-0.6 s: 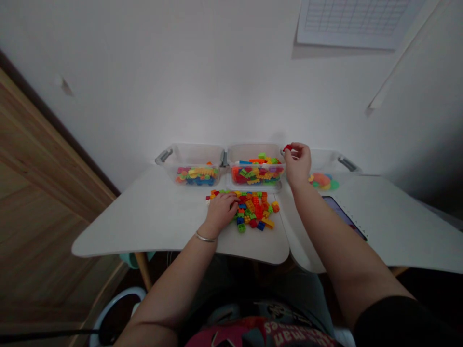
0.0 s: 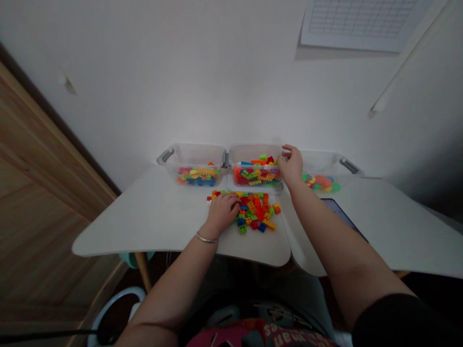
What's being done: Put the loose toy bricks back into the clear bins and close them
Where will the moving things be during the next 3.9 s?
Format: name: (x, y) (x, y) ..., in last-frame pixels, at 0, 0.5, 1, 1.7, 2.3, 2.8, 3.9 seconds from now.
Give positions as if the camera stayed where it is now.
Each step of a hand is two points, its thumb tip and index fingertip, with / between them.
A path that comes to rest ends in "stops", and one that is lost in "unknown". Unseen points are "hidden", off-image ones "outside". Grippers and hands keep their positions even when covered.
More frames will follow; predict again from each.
left hand: (238, 204)/(242, 203) (237, 204)/(242, 202) (238, 204)/(242, 203) (240, 203)/(246, 197) (240, 201)/(244, 196) (253, 210)/(255, 205) (241, 162)/(240, 157)
right hand: (280, 157)/(281, 147) (287, 188)/(284, 185) (277, 211)/(274, 204) (277, 207)/(276, 200) (261, 210)/(259, 201) (259, 213)/(257, 204) (263, 210)/(259, 202)

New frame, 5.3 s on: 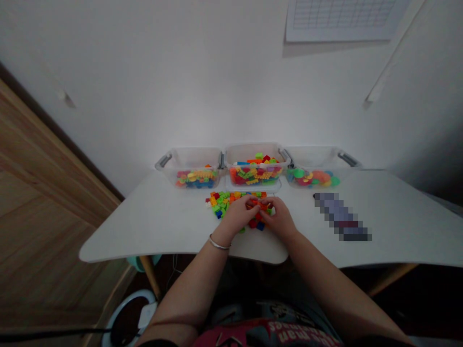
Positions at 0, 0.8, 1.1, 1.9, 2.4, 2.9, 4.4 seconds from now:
small orange brick: (258, 204) (229, 158) (232, 156) hidden hidden hidden hidden
small red-orange brick: hidden hidden hidden hidden hidden (240, 200) (237, 152)
left hand: (258, 207)/(259, 201) (228, 160)/(225, 159) (232, 156)/(229, 155) (237, 178)/(241, 175) (240, 201)/(241, 192) (239, 201)/(243, 196) (238, 153)/(241, 150)

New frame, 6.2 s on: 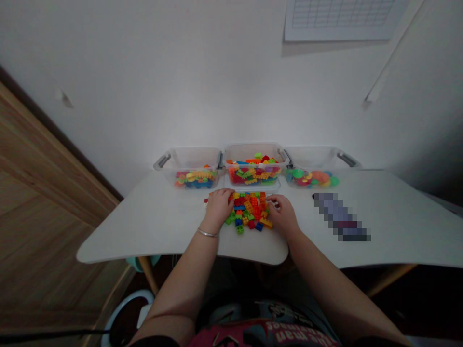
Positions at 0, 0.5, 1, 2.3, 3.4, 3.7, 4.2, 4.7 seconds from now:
small yellow square brick: hidden hidden hidden (232, 151) (232, 161) stops
left hand: (232, 199)/(234, 192) (236, 200)/(234, 190) (238, 201)/(242, 196) (232, 155)/(231, 150) (225, 185)/(226, 181) (241, 201)/(243, 191) (251, 213)/(253, 199) (247, 213)/(251, 200)

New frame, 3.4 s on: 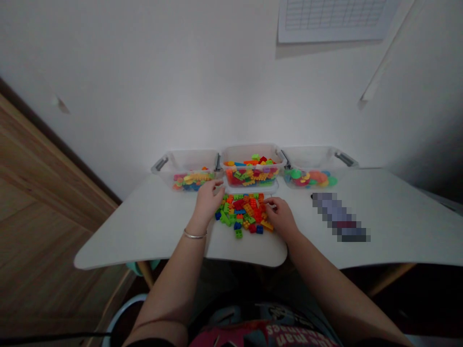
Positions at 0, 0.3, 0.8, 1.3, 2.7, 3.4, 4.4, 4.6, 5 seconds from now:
small orange brick: hidden hidden hidden (266, 202) (272, 150) hidden hidden hidden hidden
left hand: (223, 188)/(223, 184) (239, 203)/(241, 193) (249, 215)/(251, 201) (245, 215)/(249, 202) (243, 213)/(247, 204) (243, 213)/(246, 204) (235, 205)/(238, 198) stops
right hand: (267, 205)/(263, 204) (267, 205)/(263, 203) (264, 212)/(259, 204) (264, 204)/(264, 201) (270, 156)/(272, 153) (272, 163)/(271, 159) (248, 199)/(247, 195) stops

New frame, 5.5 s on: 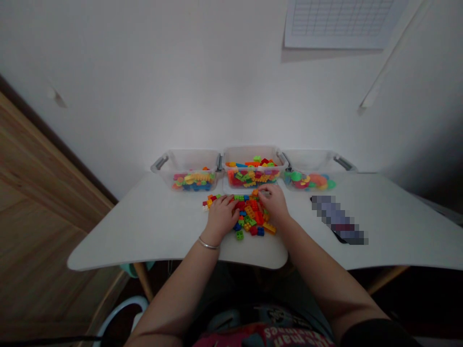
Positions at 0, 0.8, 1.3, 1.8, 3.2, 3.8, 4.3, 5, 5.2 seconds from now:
small light orange brick: (255, 193) (268, 155) hidden hidden hidden hidden hidden hidden hidden
bright orange brick: hidden hidden hidden (262, 198) (269, 198) (285, 177) (260, 147) (249, 160) hidden
right hand: (259, 192)/(257, 192) (271, 156)/(273, 155) (273, 155)/(273, 154) (267, 193)/(262, 194) (270, 203)/(269, 197) (283, 180)/(285, 175) (259, 149)/(261, 147) (253, 158)/(254, 153) (255, 154)/(254, 150)

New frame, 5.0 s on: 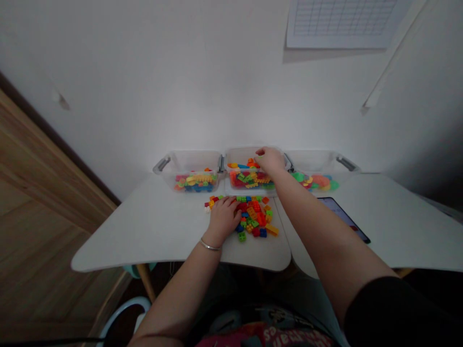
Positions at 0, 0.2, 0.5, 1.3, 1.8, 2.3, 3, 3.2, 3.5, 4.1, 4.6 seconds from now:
small orange square brick: (265, 200) (265, 200) (265, 200) (265, 200) (266, 199) (270, 201) (278, 153) (268, 147) (266, 155) (266, 160) (266, 160)
right hand: (255, 159)/(256, 154) (257, 154)/(256, 150) (270, 173)/(266, 169) (271, 203)/(263, 199) (271, 203)/(262, 199) (272, 204)/(268, 200) (276, 156)/(280, 149) (267, 151)/(269, 146) (267, 158)/(267, 154) (268, 165)/(264, 160) (277, 209)/(266, 210)

